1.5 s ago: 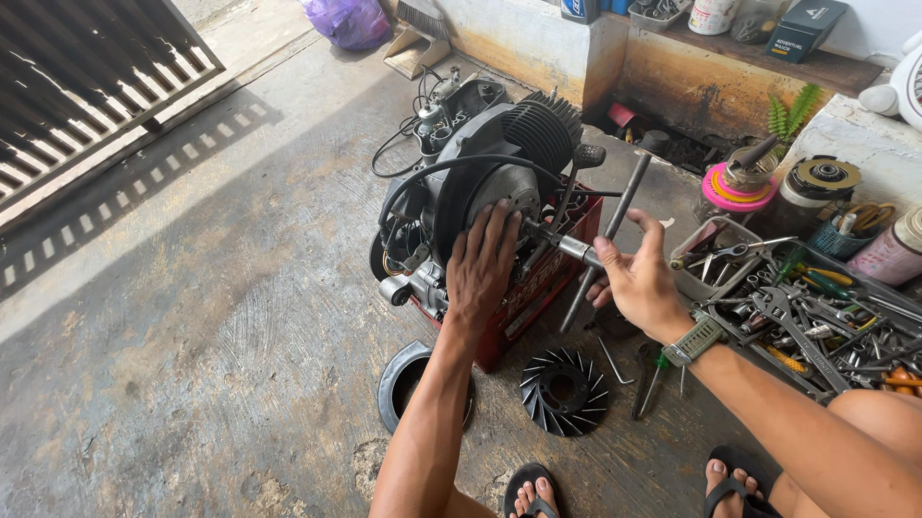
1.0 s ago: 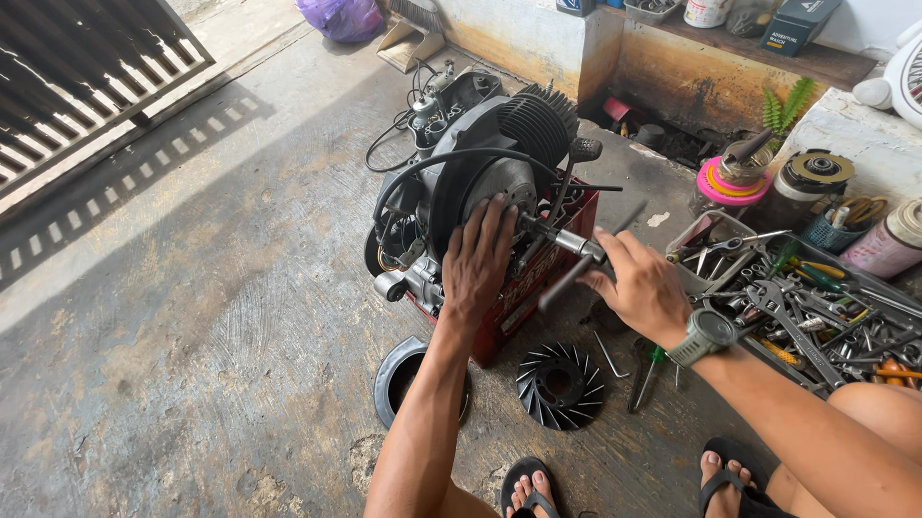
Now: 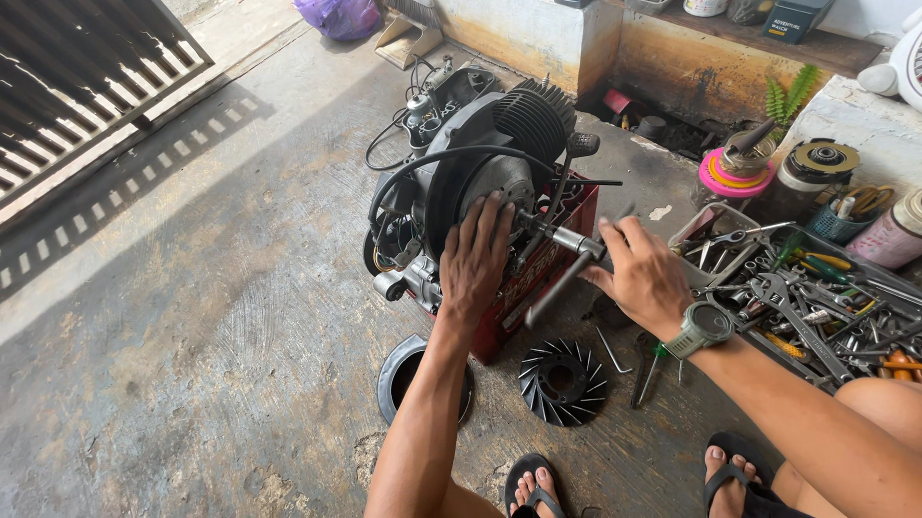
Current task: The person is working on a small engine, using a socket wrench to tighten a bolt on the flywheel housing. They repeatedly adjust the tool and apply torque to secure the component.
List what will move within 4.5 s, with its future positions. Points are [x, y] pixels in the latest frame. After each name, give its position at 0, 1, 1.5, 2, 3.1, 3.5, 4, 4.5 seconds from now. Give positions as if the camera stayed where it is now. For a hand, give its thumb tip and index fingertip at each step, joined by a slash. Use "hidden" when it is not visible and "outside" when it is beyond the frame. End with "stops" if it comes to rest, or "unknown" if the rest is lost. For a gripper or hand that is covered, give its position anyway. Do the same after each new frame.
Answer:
steel sliding T-handle wrench: [583, 260] [593, 232] [594, 250] [595, 249] [586, 262] [586, 261] [605, 227] [582, 259]
right hand: [577, 275]/[601, 226] [575, 255]/[598, 222] [614, 255]/[606, 202] [579, 261]/[577, 246] [589, 246]/[625, 215] [588, 270]/[598, 212] [596, 246]/[607, 220] [573, 272]/[591, 232]

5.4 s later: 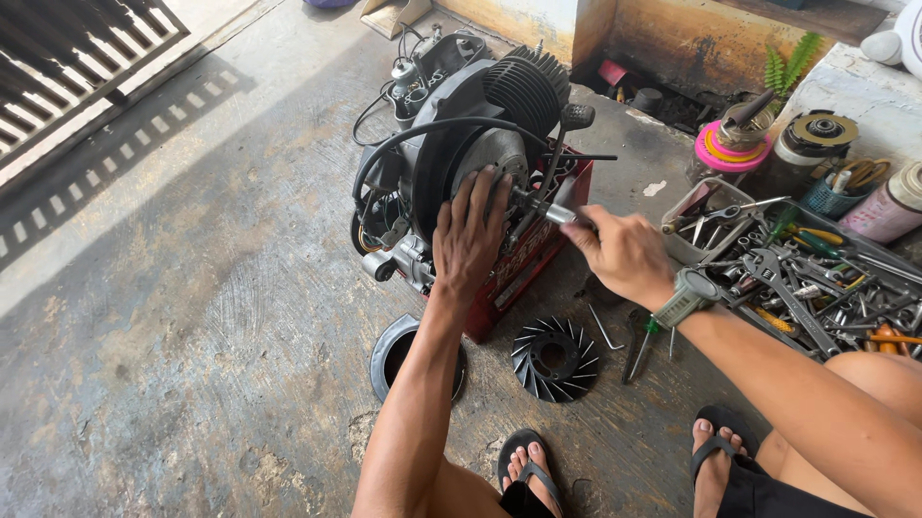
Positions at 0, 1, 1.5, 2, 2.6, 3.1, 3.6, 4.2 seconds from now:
steel sliding T-handle wrench: [585, 223] [589, 228] [563, 250] [601, 202] [586, 210] [585, 234] [573, 247] [595, 215]
right hand: [567, 236]/[580, 218] [580, 231]/[625, 179] [565, 245]/[576, 207] [579, 244]/[574, 185] [574, 228]/[592, 198] [591, 260]/[626, 179] [565, 253]/[579, 203] [585, 251]/[625, 181]

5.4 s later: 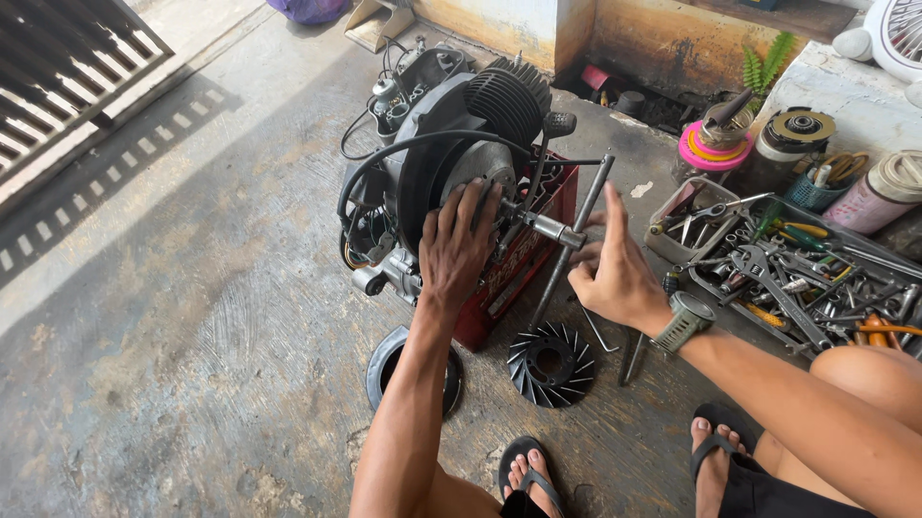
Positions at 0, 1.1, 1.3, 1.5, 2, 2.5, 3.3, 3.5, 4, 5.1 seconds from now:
steel sliding T-handle wrench: [572, 239] [583, 215] [585, 212] [579, 233] [574, 237] [572, 239] [565, 229] [584, 215] [584, 211] [571, 237]
left hand: [490, 231]/[497, 188] [492, 228]/[498, 186] [492, 228]/[499, 187] [493, 225]/[500, 185] [495, 226]/[502, 187] [495, 223]/[444, 179] [483, 217]/[440, 212] stops
right hand: [583, 267]/[607, 186] [577, 272]/[588, 181] [568, 265]/[573, 198] [551, 246]/[572, 240] [568, 273]/[609, 185] [579, 270]/[605, 175] [550, 242]/[552, 241] [564, 216]/[554, 226] [576, 252]/[552, 211] [583, 256]/[568, 200]

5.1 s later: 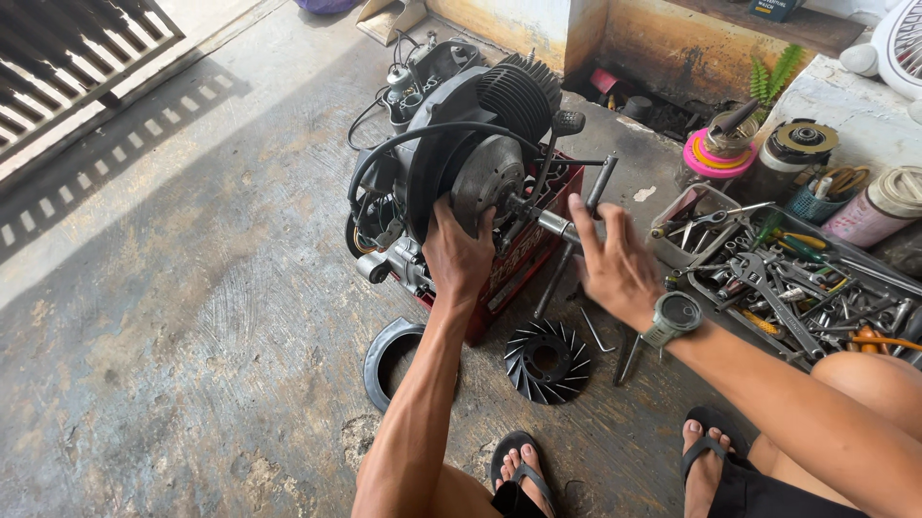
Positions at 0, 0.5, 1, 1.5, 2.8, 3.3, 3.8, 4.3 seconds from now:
steel sliding T-handle wrench: [576, 235] [578, 204] [583, 220] [579, 214] [586, 216] [585, 216] [577, 235] [570, 247]
right hand: [587, 253]/[575, 197] [559, 229]/[554, 226] [579, 267]/[593, 174] [558, 226]/[558, 237] [569, 218]/[577, 202] [584, 226]/[570, 197] [567, 224]/[563, 239] [563, 209]/[554, 231]

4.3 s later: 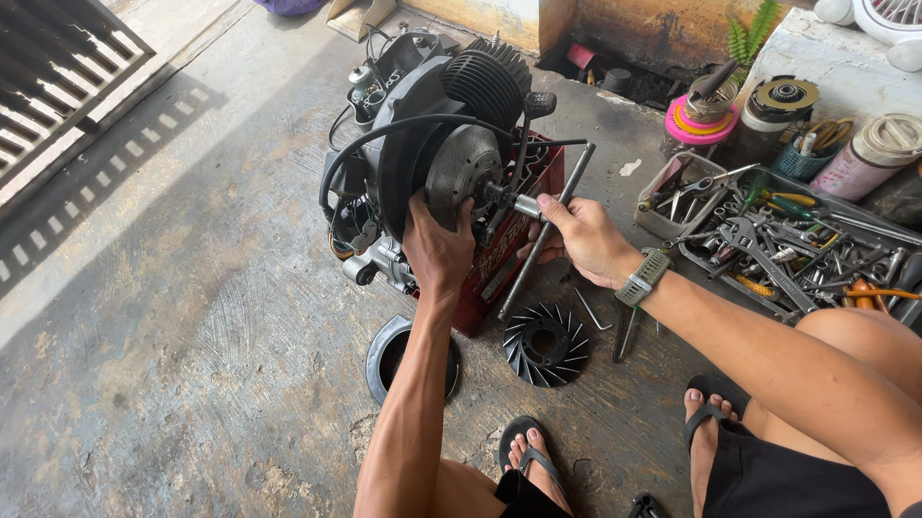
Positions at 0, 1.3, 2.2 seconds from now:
steel sliding T-handle wrench: [547, 230] [608, 242] hidden
right hand: [536, 193]/[530, 216] [608, 202]/[600, 224] [672, 272]/[677, 255]

